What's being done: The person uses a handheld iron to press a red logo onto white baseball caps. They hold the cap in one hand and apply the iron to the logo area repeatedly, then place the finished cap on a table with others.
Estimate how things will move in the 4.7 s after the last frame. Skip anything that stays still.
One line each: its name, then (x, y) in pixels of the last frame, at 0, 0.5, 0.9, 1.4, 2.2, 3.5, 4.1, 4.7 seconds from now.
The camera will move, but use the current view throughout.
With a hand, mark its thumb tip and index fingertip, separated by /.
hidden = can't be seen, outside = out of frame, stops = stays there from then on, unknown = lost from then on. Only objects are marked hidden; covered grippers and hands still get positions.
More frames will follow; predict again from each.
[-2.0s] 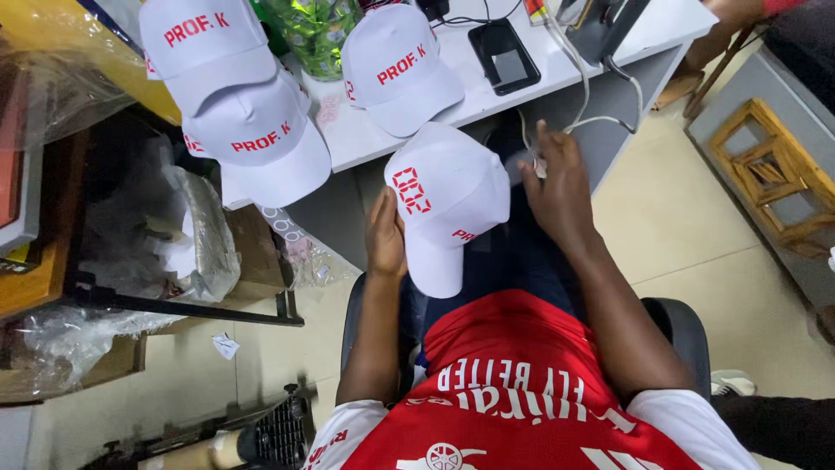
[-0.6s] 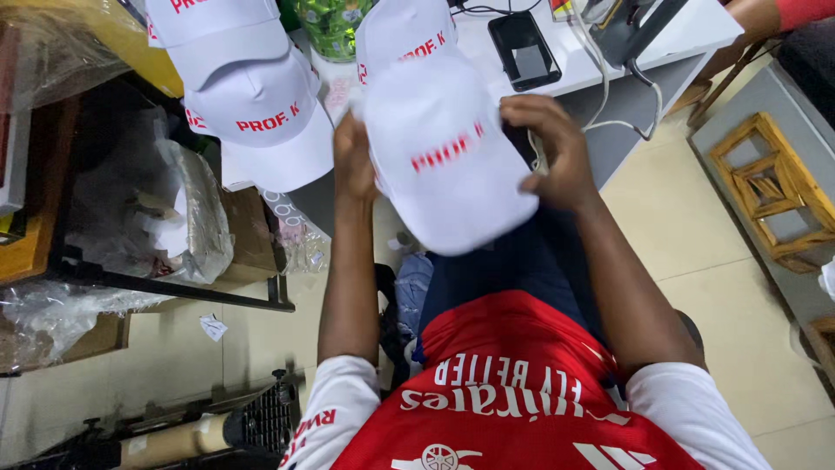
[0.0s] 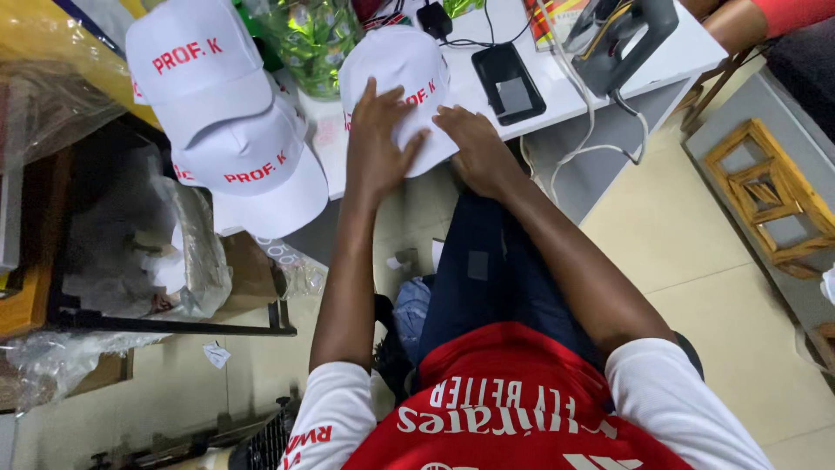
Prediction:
white cap with red lettering: hidden hidden outside outside outside outside (592, 114) (485, 215)
left hand: (420, 128)/(406, 101) (489, 157)/(469, 87) outside outside outside outside (619, 187)/(616, 145) (392, 223)/(414, 239)
right hand: (460, 154)/(436, 119) (544, 126)/(555, 79) outside outside outside outside (634, 198)/(636, 200) (564, 254)/(562, 261)

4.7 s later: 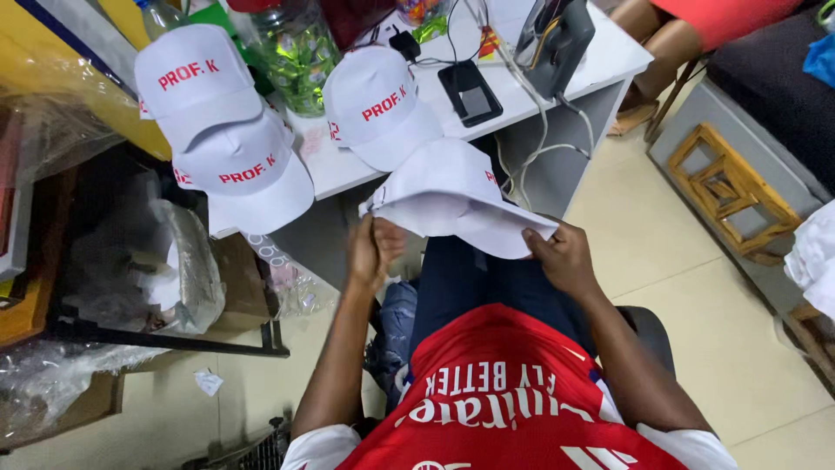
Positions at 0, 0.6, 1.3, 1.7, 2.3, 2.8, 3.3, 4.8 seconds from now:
white cap with red lettering: (454, 196) (442, 238) (434, 235) (411, 249) (428, 228) (443, 230) (434, 233) (463, 213)
left hand: (372, 211)/(393, 226) (412, 247)/(428, 232) (441, 281)/(448, 243) (438, 260)/(436, 263) (382, 238)/(386, 219) (414, 230)/(411, 210) (409, 228)/(408, 210) (458, 244)/(442, 211)
right hand: (529, 231)/(529, 238) (518, 263)/(516, 269) (503, 267)/(504, 283) (484, 283)/(477, 270) (494, 278)/(485, 260) (513, 263)/(511, 245) (446, 285)/(440, 269) (493, 230)/(481, 225)

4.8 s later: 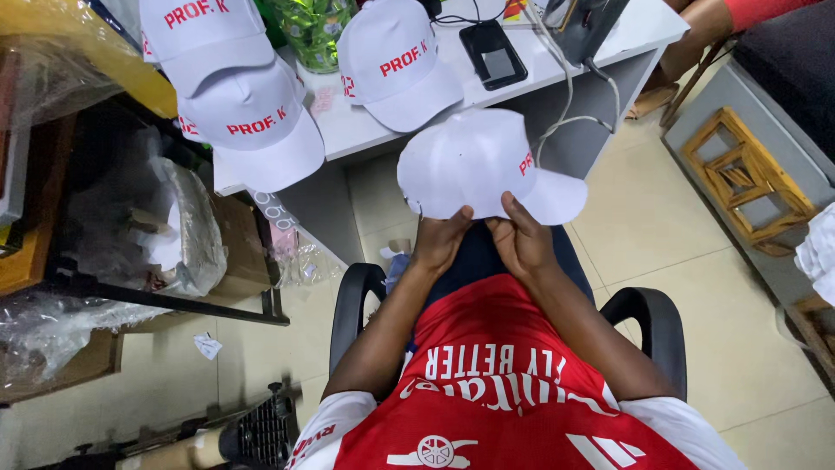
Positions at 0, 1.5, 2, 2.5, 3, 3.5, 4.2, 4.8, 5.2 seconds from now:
white cap with red lettering: (480, 166) (450, 171) (403, 199) (386, 225) (385, 230) (386, 230) (385, 217) (412, 191) (433, 195)
red 002 logo transfer: (324, 99) (324, 99) (324, 99) (324, 99) (324, 99) (331, 99) (388, 165) (436, 209) (443, 208)
left hand: (470, 203)/(455, 169) (436, 183)/(425, 168) (396, 191)/(387, 177) (393, 230)/(378, 215) (378, 223)/(376, 214) (378, 225)/(377, 216) (375, 220)/(374, 207) (397, 185)/(405, 181) (406, 185)/(419, 173)
right hand: (511, 185)/(499, 179) (474, 198)/(453, 194) (456, 283)/(448, 284) (319, 123)/(314, 100) (331, 123)/(325, 103) (336, 120)/(340, 120) (398, 170)/(393, 145) (441, 198)/(438, 190) (446, 201)/(441, 182)

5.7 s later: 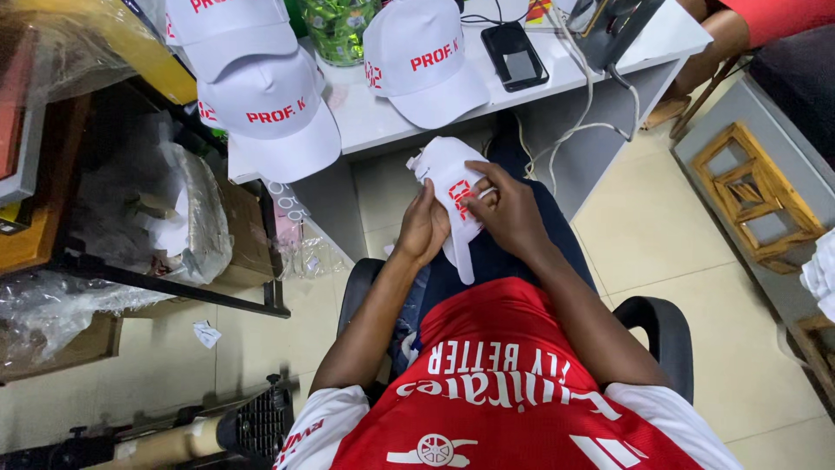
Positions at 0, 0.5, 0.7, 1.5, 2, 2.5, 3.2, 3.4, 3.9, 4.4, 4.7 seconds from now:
white cap with red lettering: (451, 193) (458, 196) (454, 195) (451, 192) (455, 193) (455, 198) (457, 195) (455, 196) (446, 187) (436, 186) (431, 181)
red 002 logo transfer: (463, 200) (453, 196) (452, 196) (450, 198) (450, 198) (449, 198) (447, 199) (445, 199) (435, 191) (437, 194) (430, 193)
grey and red clothes iron: (613, 29) (613, 29) (613, 29) (613, 29) (613, 29) (613, 29) (613, 29) (613, 29) (677, 24) (493, 200) (477, 210)
left hand: (434, 181)/(451, 165) (444, 192)/(457, 184) (439, 188)/(453, 188) (444, 193)/(455, 189) (444, 192)/(457, 190) (442, 192)/(452, 189) (441, 194)/(450, 189) (440, 194)/(449, 186) (431, 189)/(438, 181) stops
right hand: (466, 201)/(469, 164) (460, 198)/(460, 183) (459, 204)/(450, 187) (454, 208)/(447, 190) (457, 207)/(449, 189) (473, 193)/(463, 182) (617, 34)/(675, 15) (612, 2)/outside outside (503, 214)/(529, 201) (483, 222)/(505, 208)

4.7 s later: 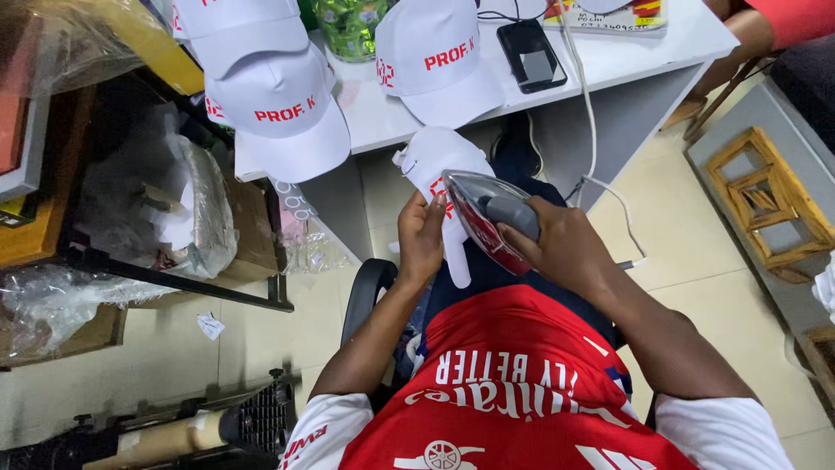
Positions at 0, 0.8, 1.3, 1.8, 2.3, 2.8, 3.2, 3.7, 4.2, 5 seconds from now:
red 002 logo transfer: (442, 196) (448, 185) (441, 189) (443, 193) (446, 189) (448, 186) (450, 183) (435, 182) (424, 189) (433, 178)
grey and red clothes iron: (493, 218) (485, 226) (492, 223) (496, 227) (495, 229) (497, 227) (498, 230) (508, 231) stops
left hand: (441, 192)/(449, 187) (404, 197)/(446, 176) (399, 193)/(445, 171) (404, 193)/(451, 175) (417, 192)/(463, 192) (414, 195)/(458, 185) (398, 200)/(448, 172) (417, 193)/(426, 166) (398, 182)/(418, 168) (425, 184)/(433, 167)
right hand: (496, 227)/(519, 212) (482, 244)/(502, 223) (486, 232)/(509, 221) (491, 234)/(511, 224) (486, 241)/(508, 221) (486, 240)/(509, 221) (488, 241)/(506, 223) (497, 240)/(516, 220) (497, 245)/(517, 229) (499, 247)/(519, 229)

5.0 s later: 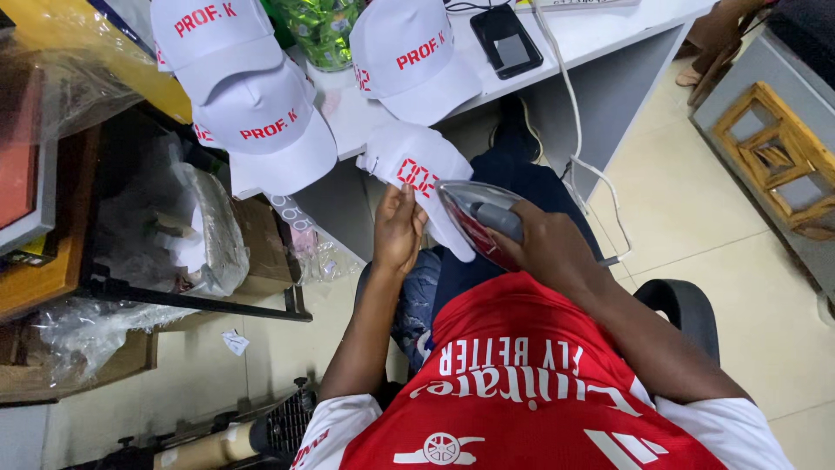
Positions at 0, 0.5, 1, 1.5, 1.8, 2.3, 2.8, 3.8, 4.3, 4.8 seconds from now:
white cap with red lettering: (417, 178) (438, 185) (443, 184) (443, 182) (446, 184) (438, 182) (438, 186) (431, 182) stops
red 002 logo transfer: (417, 178) (432, 181) (439, 183) (439, 179) (445, 181) (431, 198) (433, 200) (431, 188) (426, 193) (426, 193)
grey and red clothes iron: (485, 222) (488, 221) (493, 223) (477, 221) (483, 223) (480, 221) (477, 223) (471, 226) (468, 214) (469, 214)
left hand: (409, 184)/(417, 167) (403, 193)/(433, 181) (406, 197)/(436, 179) (404, 197)/(444, 182) (411, 197)/(453, 190) (412, 196)/(434, 208) (419, 196)/(437, 216) (408, 195)/(435, 199) stops
right hand: (486, 237)/(505, 217) (491, 244)/(507, 224) (495, 246)/(511, 225) (481, 241)/(500, 221) (482, 246)/(503, 224) (477, 237)/(501, 218) (478, 242)/(499, 224) (467, 243)/(487, 223) (467, 229)/(492, 216) (469, 228)/(495, 215)

